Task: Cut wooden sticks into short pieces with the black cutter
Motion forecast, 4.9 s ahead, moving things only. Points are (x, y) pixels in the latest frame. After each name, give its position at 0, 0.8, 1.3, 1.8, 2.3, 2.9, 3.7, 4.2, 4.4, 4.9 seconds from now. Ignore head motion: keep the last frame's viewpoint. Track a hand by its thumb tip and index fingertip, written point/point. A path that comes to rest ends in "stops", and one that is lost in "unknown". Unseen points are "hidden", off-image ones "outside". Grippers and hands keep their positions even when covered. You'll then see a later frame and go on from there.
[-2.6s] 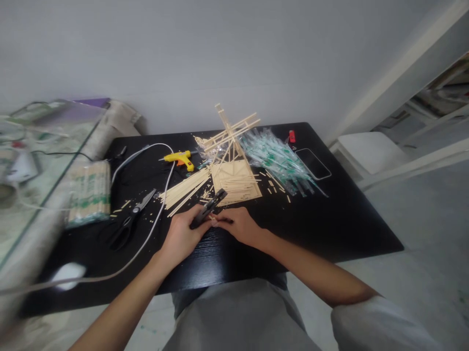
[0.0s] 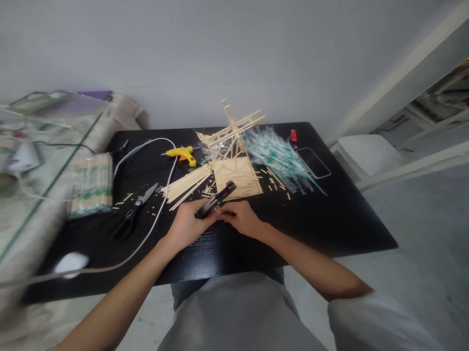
black cutter: (215, 200) (196, 214) (205, 215) (206, 215) (197, 196) (216, 191) (213, 194) (216, 200) stops
short wooden stick: (218, 210) (214, 210) (218, 210) (219, 208) (236, 209) (237, 206) (234, 207) (232, 203) stops
left hand: (217, 213)/(218, 212) (183, 225)/(185, 211) (191, 226)/(192, 215) (182, 223)/(187, 224) (189, 204)/(188, 196) (211, 195)/(208, 205) (209, 199)/(200, 207) (210, 205)/(205, 205) (210, 209)/(207, 205) (210, 205)/(203, 211)
right hand: (216, 216)/(214, 217) (215, 217)/(215, 217) (219, 216)/(218, 216) (216, 217)/(223, 218) (234, 205)/(234, 203) (232, 197)/(229, 199) (220, 195)/(220, 199) (223, 199)/(227, 204) (225, 205)/(229, 209) (223, 207)/(226, 201)

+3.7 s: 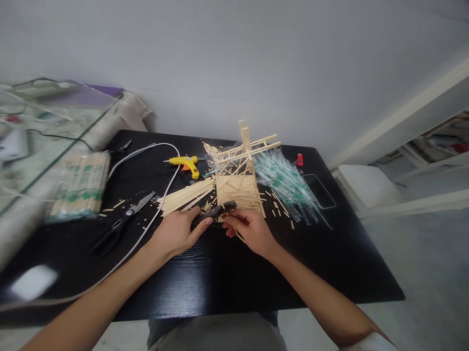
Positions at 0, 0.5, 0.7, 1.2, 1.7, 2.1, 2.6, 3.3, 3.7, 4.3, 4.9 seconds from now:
black cutter: (214, 213) (216, 219) (217, 224) (216, 220) (216, 227) (194, 201) (202, 196) (212, 205) (210, 203) (207, 201) (197, 194)
short wooden stick: (236, 232) (234, 229) (232, 232) (231, 231) (232, 242) (231, 233) (236, 233) (234, 235) (235, 231) (240, 203) hidden
left hand: (209, 218)/(198, 225) (209, 225)/(203, 223) (209, 230)/(206, 224) (210, 226)/(200, 230) (212, 229)/(198, 234) (198, 204)/(186, 217) (196, 205)/(189, 222) (204, 213)/(194, 226) (202, 211)/(195, 224) (201, 208)/(193, 222) (190, 205)/(183, 204)
right hand: (223, 217)/(222, 220) (227, 223)/(229, 228) (228, 231)/(231, 236) (225, 231)/(228, 224) (226, 239)/(223, 221) (224, 227)/(222, 207) (237, 220)/(241, 213) (241, 230)/(239, 227) (240, 232)/(237, 233) (246, 207)/(243, 210) (244, 206)/(239, 203)

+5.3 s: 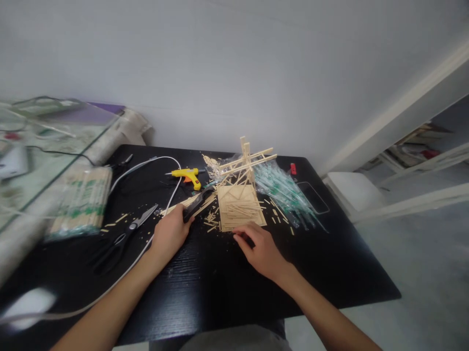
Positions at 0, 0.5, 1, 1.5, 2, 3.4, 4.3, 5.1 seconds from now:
black cutter: (198, 203) (196, 204) (183, 198) (202, 217) (204, 215) (214, 227) stops
long wooden stick: hidden hidden (189, 233) (196, 257) (218, 239) (240, 228) (246, 243) (245, 241)
left hand: (191, 216)/(185, 214) (190, 217)/(185, 215) (200, 218)/(190, 217) (214, 246)/(205, 240) (216, 235)/(210, 238) (208, 234)/(211, 226) (203, 236)/(204, 235) (201, 236)/(207, 230)
right hand: (238, 236)/(233, 235) (232, 240)/(227, 239) (232, 238)/(228, 236) (222, 248)/(214, 241) (223, 245)/(214, 235) (238, 224)/(227, 220) (235, 226)/(227, 226) (234, 230)/(228, 235)

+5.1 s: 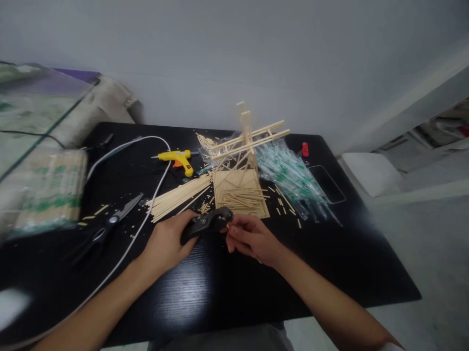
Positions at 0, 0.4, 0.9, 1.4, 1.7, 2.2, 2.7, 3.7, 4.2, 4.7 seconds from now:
black cutter: (207, 223) (206, 227) (207, 225) (207, 225) (208, 230) (208, 229) (209, 237) (208, 228) stops
long wooden stick: (241, 241) (240, 244) (238, 237) (237, 236) (239, 241) (243, 244) (240, 249) (245, 251) (243, 247) (243, 246)
left hand: (193, 230)/(200, 223) (191, 233)/(200, 224) (194, 231)/(201, 223) (194, 232)/(199, 227) (192, 237)/(199, 232) (190, 238)/(194, 238) (187, 243)/(200, 233) (192, 236)/(197, 237) (192, 236)/(203, 229) (191, 237)/(202, 230)
right hand: (228, 228)/(222, 233) (228, 231)/(220, 242) (227, 232)/(226, 238) (228, 229)/(224, 236) (232, 234)/(223, 242) (231, 233)/(222, 242) (232, 241)/(225, 254) (231, 235)/(224, 243) (229, 235)/(234, 239) (230, 232)/(227, 240)

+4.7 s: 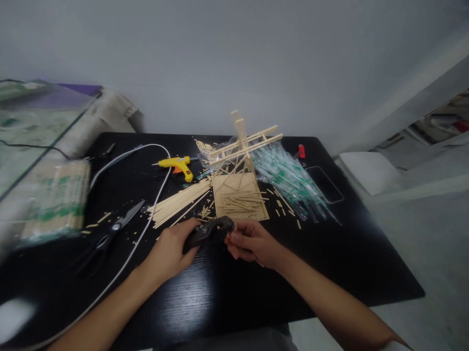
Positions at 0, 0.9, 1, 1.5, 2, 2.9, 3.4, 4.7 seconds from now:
black cutter: (209, 232) (195, 210) (198, 211) (189, 210) (188, 215) (184, 209) (186, 210) (244, 222)
long wooden stick: (243, 248) (245, 248) (245, 248) (245, 230) (213, 250) (193, 254) (197, 246) (234, 240)
short wooden stick: hidden hidden hidden hidden hidden (267, 195) (247, 240) hidden
left hand: (193, 241)/(203, 234) (206, 228)/(190, 245) (208, 231)/(193, 246) (207, 225)/(205, 228) (207, 227)/(202, 236) (203, 221)/(193, 235) (203, 222)/(193, 235) (222, 233)/(235, 219)
right hand: (230, 234)/(228, 243) (228, 227)/(224, 237) (228, 227)/(222, 233) (224, 243)/(216, 247) (210, 259)/(221, 267) (275, 195)/(269, 197) (257, 230)/(245, 221) (231, 233)/(229, 229)

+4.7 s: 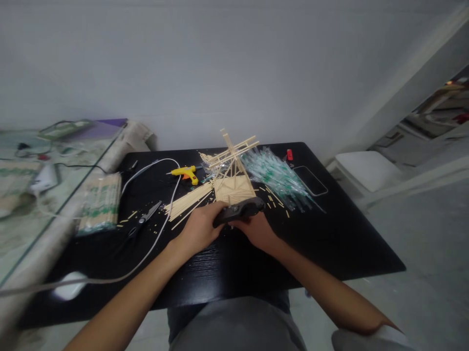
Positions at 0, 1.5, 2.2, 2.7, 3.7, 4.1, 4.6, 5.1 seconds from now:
black cutter: (238, 211) (203, 223) (217, 225) (217, 225) (209, 221) (206, 234) (210, 240) (197, 207)
long wooden stick: (232, 226) (229, 220) (228, 215) (228, 215) (216, 206) (216, 206) (231, 240) (226, 240)
short wooden stick: hidden hidden hidden hidden (236, 225) (237, 237) hidden hidden
left hand: (221, 220)/(231, 209) (194, 230)/(196, 220) (202, 234)/(203, 219) (204, 234)/(202, 223) (197, 230)/(195, 223) (209, 236)/(198, 239) (213, 239)/(198, 249) (206, 215)/(202, 219)
right hand: (229, 221)/(228, 218) (227, 226)/(225, 229) (228, 225)/(225, 225) (228, 226)/(225, 226) (233, 234)/(232, 229) (234, 227)/(232, 227) (223, 226)/(225, 232) (222, 231)/(222, 236)

